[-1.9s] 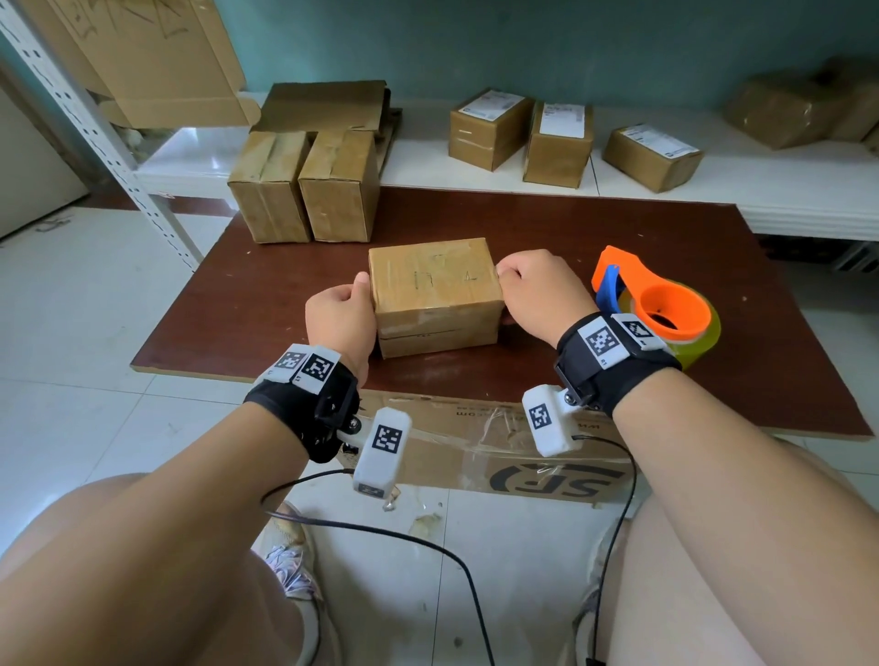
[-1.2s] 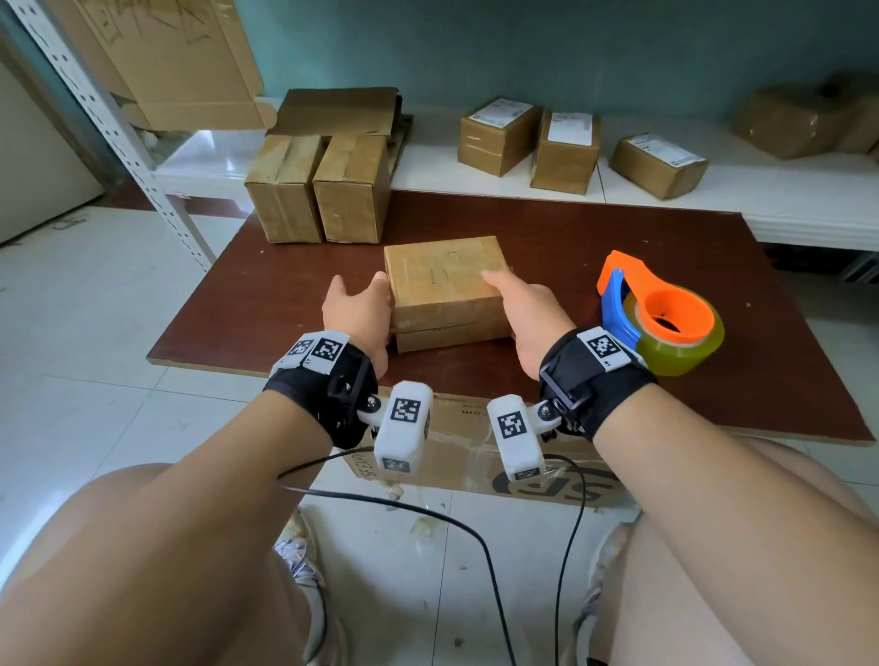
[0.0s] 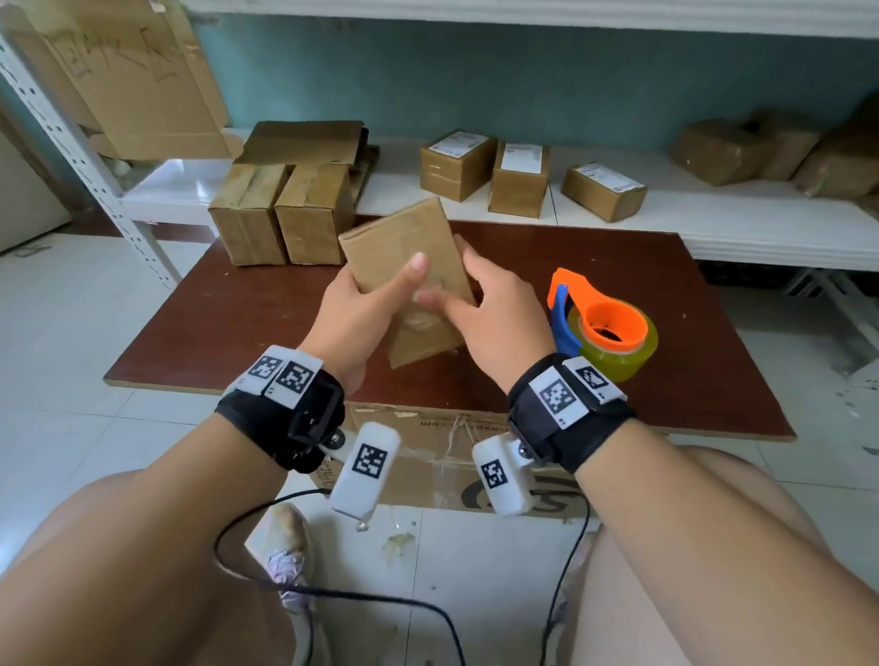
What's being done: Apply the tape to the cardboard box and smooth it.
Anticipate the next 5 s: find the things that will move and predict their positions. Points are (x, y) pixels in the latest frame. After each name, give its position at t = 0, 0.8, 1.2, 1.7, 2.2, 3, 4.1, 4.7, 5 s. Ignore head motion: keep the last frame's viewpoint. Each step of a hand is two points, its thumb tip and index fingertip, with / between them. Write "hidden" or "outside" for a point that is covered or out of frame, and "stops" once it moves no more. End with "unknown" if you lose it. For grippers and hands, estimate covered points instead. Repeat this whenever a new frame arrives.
taped cardboard box: (409, 279) (449, 259) (472, 280) (474, 303) (471, 282) (421, 257) (454, 277) (432, 260) (437, 259)
left hand: (422, 260)/(408, 258) (422, 195)/(416, 188) (425, 210)/(452, 213) (467, 258)/(465, 262) (442, 215)/(462, 226) (416, 200)/(424, 229) (493, 334)/(420, 261) (427, 228)/(419, 240) (401, 212)/(387, 215)
right hand: (420, 284)/(452, 228) (456, 197)/(466, 226) (468, 213)/(493, 237) (490, 239)/(509, 274) (476, 225)/(501, 254) (429, 318)/(456, 213) (472, 227)/(503, 282) (454, 245)/(466, 275) (458, 232)/(474, 272)

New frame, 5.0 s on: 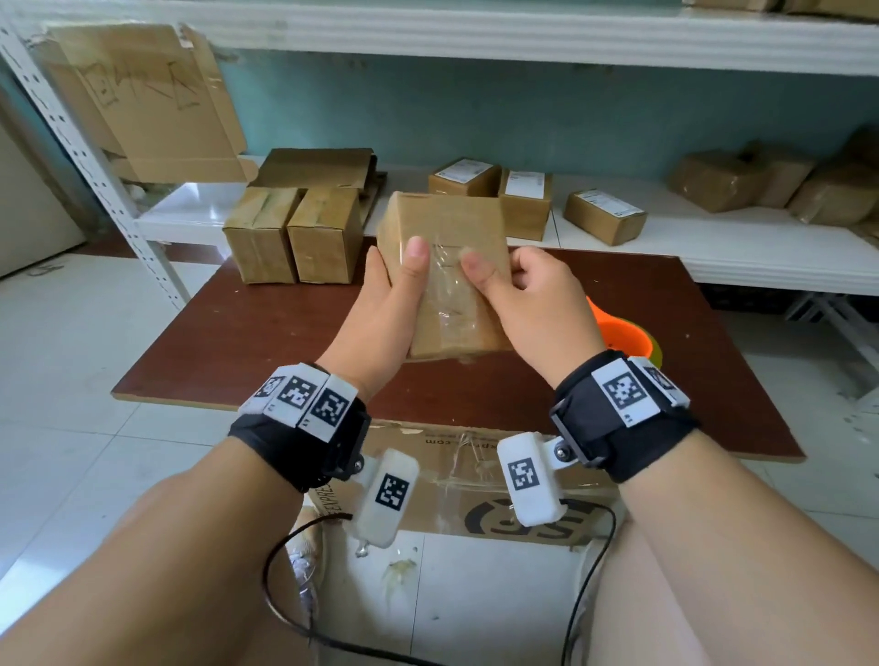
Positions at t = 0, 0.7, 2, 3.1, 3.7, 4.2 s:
taped cardboard box: (446, 275) (459, 277) (445, 281) (533, 217) (559, 246) (564, 257)
left hand: (414, 227)/(397, 233) (433, 236)/(454, 255) (441, 249)/(451, 266) (469, 222)/(496, 236) (519, 227)/(530, 245) (528, 241)/(537, 254)
right hand: (468, 248)/(482, 288) (492, 243)/(496, 278) (456, 254)/(493, 279) (558, 208)/(561, 229) (594, 207)/(582, 243) (598, 231)/(595, 249)

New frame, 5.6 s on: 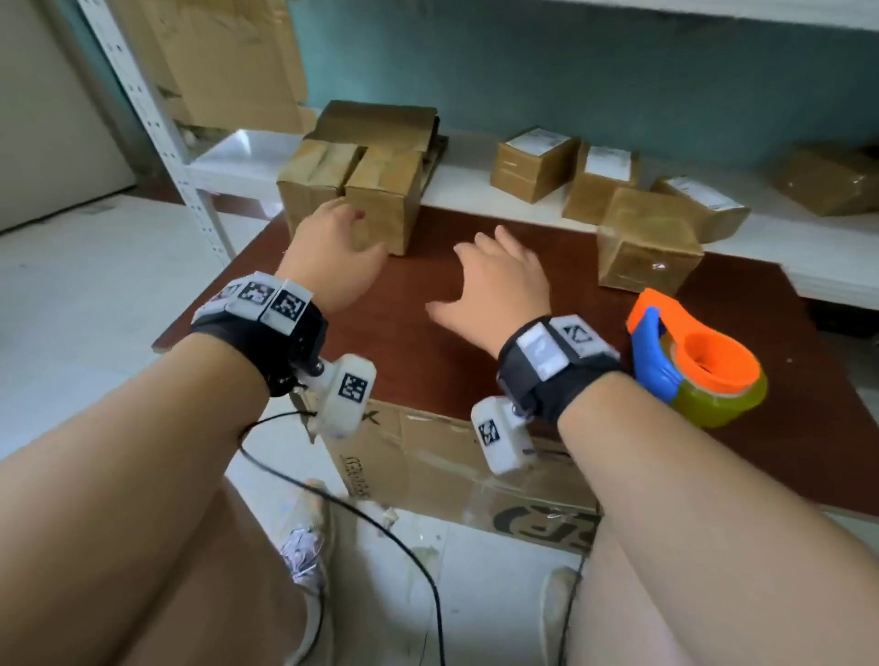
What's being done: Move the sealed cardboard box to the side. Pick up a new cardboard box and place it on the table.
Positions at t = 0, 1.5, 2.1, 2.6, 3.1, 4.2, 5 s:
cardboard box with punctures: (386, 196) (441, 234) (532, 226) (514, 289) (500, 317) stops
left hand: (380, 244)/(359, 211) (401, 224)/(430, 204) (464, 142)/(442, 165) (441, 188)/(476, 240) (459, 244)/(463, 284) (488, 249)/(465, 276) (471, 257)/(464, 305)
right hand: (427, 297)/(461, 248) (432, 212)/(454, 218) (554, 176)/(568, 211) (548, 268)/(548, 278) (577, 260)/(566, 275) (512, 280)/(541, 286) (502, 278)/(572, 281)

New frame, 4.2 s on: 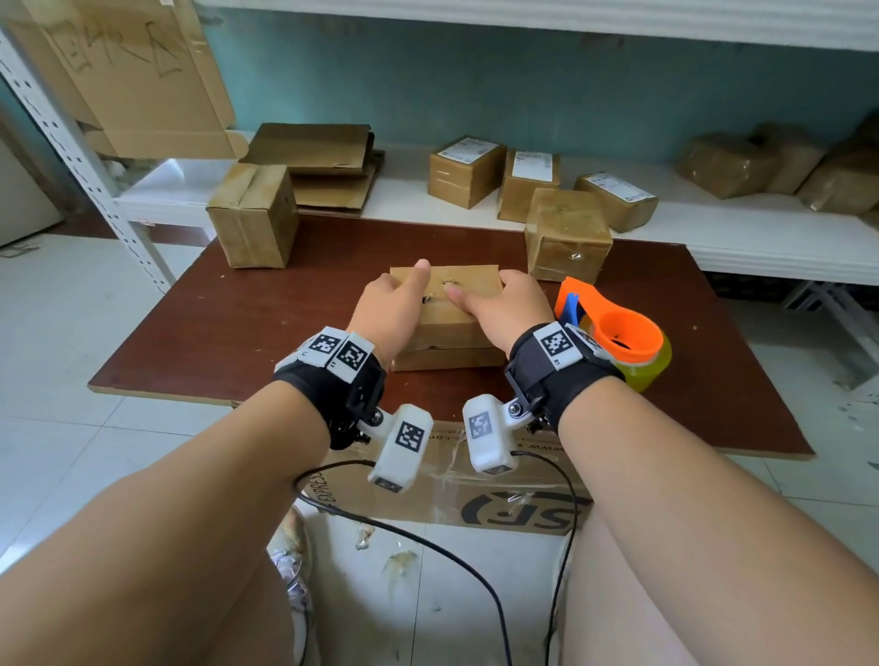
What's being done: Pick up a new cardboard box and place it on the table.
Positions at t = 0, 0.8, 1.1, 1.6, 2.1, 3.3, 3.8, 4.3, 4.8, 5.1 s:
cardboard box with punctures: (445, 316) (447, 317) (447, 316) (446, 317) (425, 307) (440, 319) (451, 318) (453, 317) (442, 299) (440, 290)
left hand: (421, 255)/(407, 282) (408, 264)/(407, 310) (440, 284)/(412, 306) (453, 284)/(401, 291) (401, 252)/(351, 284) (405, 259)/(377, 271) (436, 276)/(405, 287) (439, 282)/(399, 282) (441, 256)/(376, 282) (425, 247)/(377, 272)
right hand: (448, 282)/(478, 284) (438, 281)/(505, 278) (457, 257)/(502, 274) (462, 235)/(489, 270) (430, 275)/(462, 249) (478, 264)/(487, 284) (467, 271)/(495, 283) (470, 282)/(506, 270) (443, 267)/(482, 245) (459, 258)/(472, 221)

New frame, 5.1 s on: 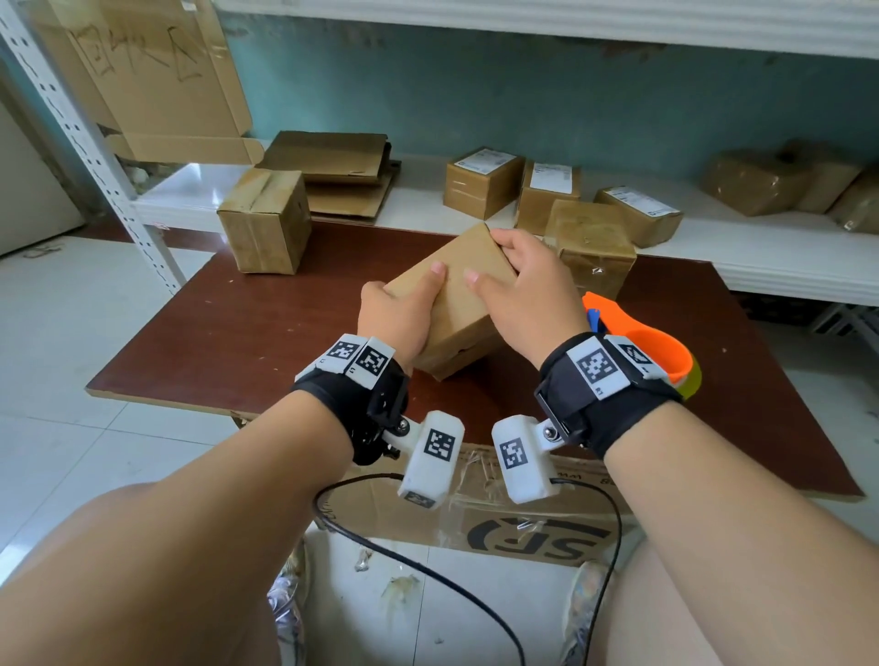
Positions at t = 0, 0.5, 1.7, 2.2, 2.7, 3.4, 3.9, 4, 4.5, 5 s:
cardboard box with punctures: (453, 301) (477, 284) (527, 282) (519, 281) (465, 270) (464, 279) (475, 281) (475, 280) (476, 286) (445, 280)
left hand: (439, 255)/(388, 281) (474, 252)/(424, 274) (471, 284)/(446, 255) (473, 272)/(452, 254) (398, 223)/(402, 255) (453, 269)/(408, 248) (460, 284)/(415, 245) (460, 281)/(417, 245) (459, 287)/(415, 247) (375, 209)/(386, 255)
right hand: (474, 268)/(489, 230) (490, 255)/(501, 206) (509, 259)/(540, 225) (533, 232)/(552, 216) (494, 233)/(500, 209) (498, 242)/(508, 209) (497, 255)/(513, 213) (513, 240)/(518, 213) (522, 230)/(514, 221) (460, 270)/(499, 215)

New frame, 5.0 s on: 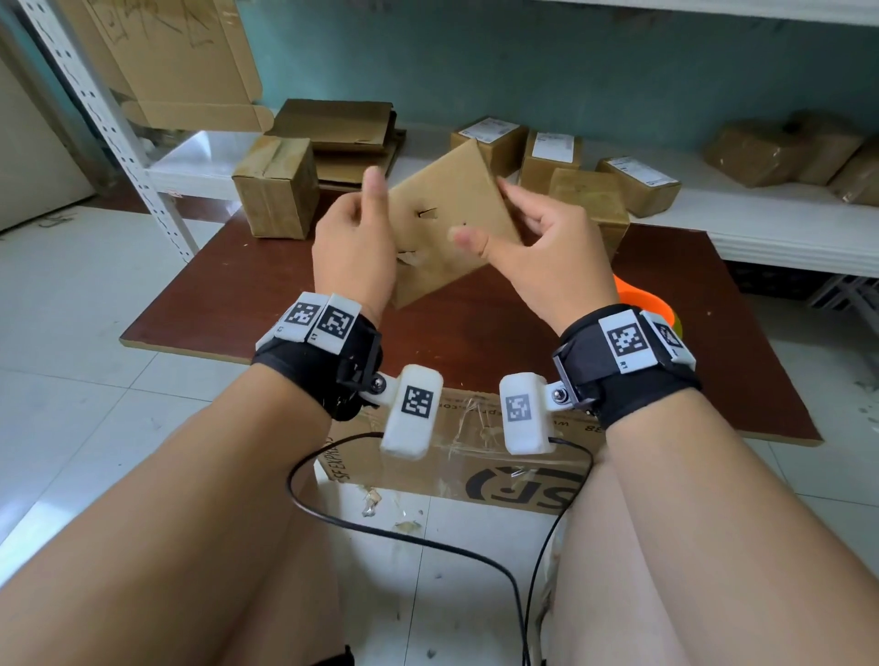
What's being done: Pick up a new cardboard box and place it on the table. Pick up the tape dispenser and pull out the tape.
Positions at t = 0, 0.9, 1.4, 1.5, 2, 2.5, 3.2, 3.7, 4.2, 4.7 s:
cardboard box with punctures: (442, 222) (464, 221) (451, 277) (462, 279) (475, 314) stops
orange and blue tape dispenser: (646, 303) (646, 303) (646, 303) (646, 303) (627, 308) (635, 210) hidden (610, 295) (576, 310) (558, 336)
left hand: (383, 170)/(392, 215) (464, 223)/(355, 171) (413, 269)/(410, 260) (427, 260)/(404, 248) (450, 239)/(443, 192) (498, 220)/(491, 219) (478, 200)/(472, 247) (470, 199)/(512, 242) (460, 225)/(464, 232) (468, 245)/(469, 264)
right hand: (459, 226)/(496, 177) (514, 186)/(524, 203) (473, 273)/(504, 259) (487, 271)/(511, 265) (579, 316)/(610, 330) (611, 229)/(574, 218) (557, 185)/(485, 217) (533, 195)/(511, 267) (502, 265)/(547, 323) (484, 294)/(552, 334)

